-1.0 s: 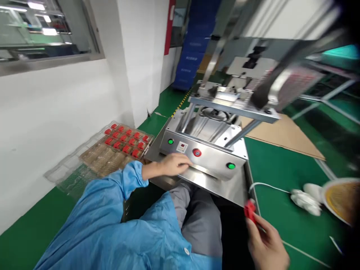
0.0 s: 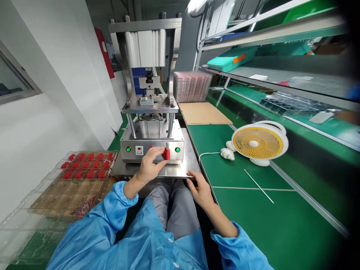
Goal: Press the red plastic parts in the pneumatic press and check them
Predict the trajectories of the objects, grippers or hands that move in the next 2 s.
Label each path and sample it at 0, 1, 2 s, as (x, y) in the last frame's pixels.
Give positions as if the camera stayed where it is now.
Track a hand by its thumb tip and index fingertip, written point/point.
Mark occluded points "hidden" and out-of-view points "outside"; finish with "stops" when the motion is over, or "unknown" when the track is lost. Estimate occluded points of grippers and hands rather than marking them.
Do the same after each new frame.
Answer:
red plastic part: (166, 154) (144, 99) (149, 97)
left hand: (167, 160)/(166, 150) (142, 101)/(144, 99) (148, 98)/(149, 97)
right hand: (189, 179)/(188, 172) (186, 190)/(184, 177) (186, 190)/(184, 179)

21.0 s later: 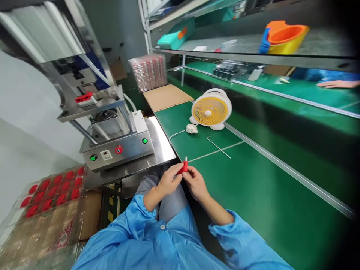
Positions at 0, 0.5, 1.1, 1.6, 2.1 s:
red plastic part: (184, 167) (156, 165) (187, 154) (183, 154) (183, 154)
left hand: (181, 175)/(185, 164) (157, 169)/(158, 161) (187, 158)/(187, 156) (141, 124)/(144, 120) (94, 101)/(91, 99)
right hand: (182, 172)/(180, 167) (174, 179)/(173, 173) (174, 185)/(173, 185) stops

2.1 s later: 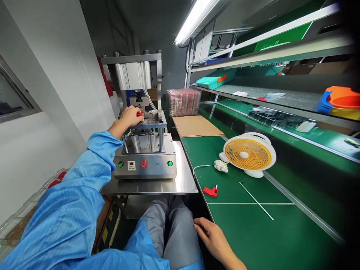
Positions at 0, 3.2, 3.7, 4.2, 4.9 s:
red plastic part: (139, 114) (46, 188) (50, 189) stops
left hand: (142, 117)/(141, 115) (46, 197)/(48, 196) (43, 201)/(45, 199) (75, 162)/(75, 162) (135, 178)/(135, 180)

